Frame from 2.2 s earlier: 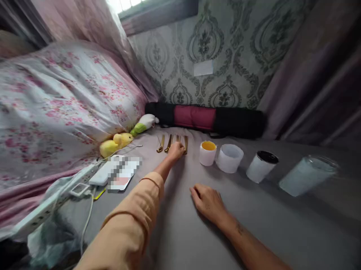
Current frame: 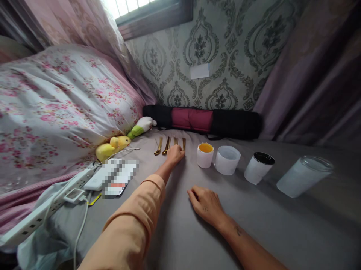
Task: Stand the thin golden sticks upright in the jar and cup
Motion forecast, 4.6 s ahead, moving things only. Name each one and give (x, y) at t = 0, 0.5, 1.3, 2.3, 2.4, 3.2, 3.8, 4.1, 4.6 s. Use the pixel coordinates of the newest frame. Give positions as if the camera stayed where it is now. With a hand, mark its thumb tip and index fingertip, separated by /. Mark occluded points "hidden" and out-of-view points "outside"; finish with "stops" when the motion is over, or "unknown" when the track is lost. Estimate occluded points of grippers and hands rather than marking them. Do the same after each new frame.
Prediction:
thin golden stick: hidden hidden hidden hidden hidden (186, 150) (186, 154) (187, 159) (189, 162)
left hand: (183, 152)/(182, 152) (183, 151)/(182, 151) (183, 151)/(181, 151) (186, 147)/(185, 149) (187, 147)/(186, 148) (189, 154)/(191, 154) (191, 159)/(192, 160) (193, 164)/(194, 164) (195, 174)/(196, 171)
right hand: (191, 191)/(194, 199) (191, 191)/(194, 199) (192, 191)/(195, 199) (192, 192)/(195, 199) (192, 192)/(195, 199) (192, 192)/(194, 199) (195, 184)/(194, 192) (201, 179)/(198, 182) (205, 178)/(202, 179)

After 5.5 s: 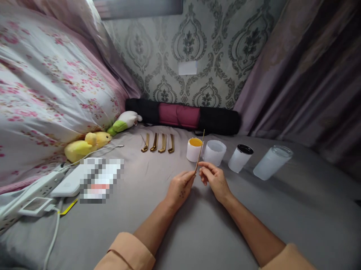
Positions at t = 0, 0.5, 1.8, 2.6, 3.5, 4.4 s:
thin golden stick: (200, 153) (206, 156) (209, 161) (210, 162) (218, 170) (220, 172)
left hand: (195, 177)/(202, 176) (196, 180)/(201, 177) (195, 180)/(199, 177) (194, 181)/(197, 176) (200, 186)/(203, 184) (199, 186)/(202, 183)
right hand: (203, 168)/(198, 165) (204, 168)/(198, 165) (204, 166)/(200, 166) (205, 167)/(201, 168) (219, 171)/(214, 169) (245, 157)/(236, 158)

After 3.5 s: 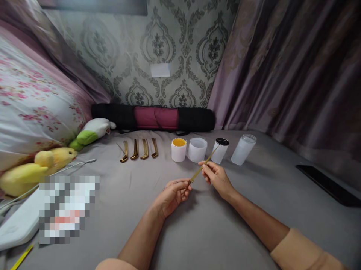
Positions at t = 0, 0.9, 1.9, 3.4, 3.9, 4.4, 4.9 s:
thin golden stick: (203, 165) (205, 166) (221, 164) (280, 123) (266, 129) (256, 136) (252, 139)
left hand: (189, 184)/(192, 181) (188, 184)/(190, 180) (183, 179)/(186, 177) stops
right hand: (204, 165)/(199, 164) (223, 148)/(216, 151) (239, 144)/(236, 147) (310, 108)/(302, 109) (284, 111)/(277, 114) (260, 124)/(259, 126) (254, 130)/(253, 132)

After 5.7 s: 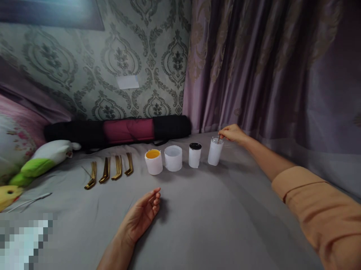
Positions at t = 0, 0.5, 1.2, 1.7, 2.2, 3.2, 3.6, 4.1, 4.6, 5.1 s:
right hand: (219, 133)/(218, 135) (219, 133)/(218, 135) (221, 131)/(219, 133) (224, 128)/(223, 131) (230, 129)/(227, 133) (209, 164)/(214, 153) (212, 165)/(216, 154) (212, 167)/(212, 168) (186, 174)/(185, 178) (179, 178)/(181, 189)

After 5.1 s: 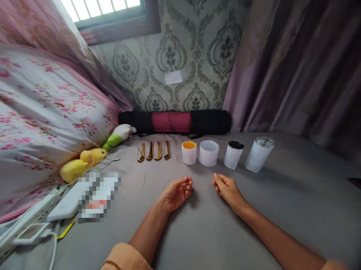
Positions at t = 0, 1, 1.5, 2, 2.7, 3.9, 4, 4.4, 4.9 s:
left hand: (188, 179)/(190, 179) (181, 168)/(181, 169) (166, 156)/(166, 156) (167, 155)/(167, 155) (171, 155)/(167, 157) (168, 157)/(167, 157) (168, 157)/(167, 157) (167, 157)/(167, 157) (170, 152)/(169, 154)

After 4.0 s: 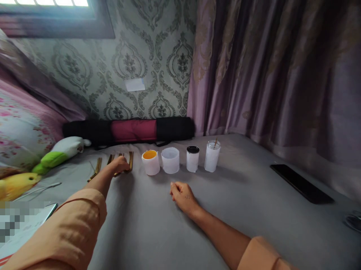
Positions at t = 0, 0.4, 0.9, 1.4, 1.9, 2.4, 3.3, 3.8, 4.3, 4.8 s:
thin golden stick: hidden hidden (125, 161) (125, 163) (127, 164) (128, 166) (130, 171) (143, 165) (159, 167) (165, 181)
left hand: (127, 170)/(126, 170) (127, 169)/(126, 170) (130, 164)/(129, 166) (133, 163)/(134, 163) (134, 169)/(135, 165) (136, 176)/(137, 173) (139, 188)/(143, 183) (147, 194)/(154, 186) (151, 199)/(159, 191) (153, 203)/(162, 194)
right hand: (172, 183)/(171, 195) (172, 183)/(171, 195) (172, 183)/(171, 195) (171, 183)/(171, 195) (170, 183)/(170, 195) (169, 183)/(170, 194) (168, 185)/(169, 193) (168, 184)/(168, 191) (168, 183)/(167, 187) (168, 187)/(167, 184)

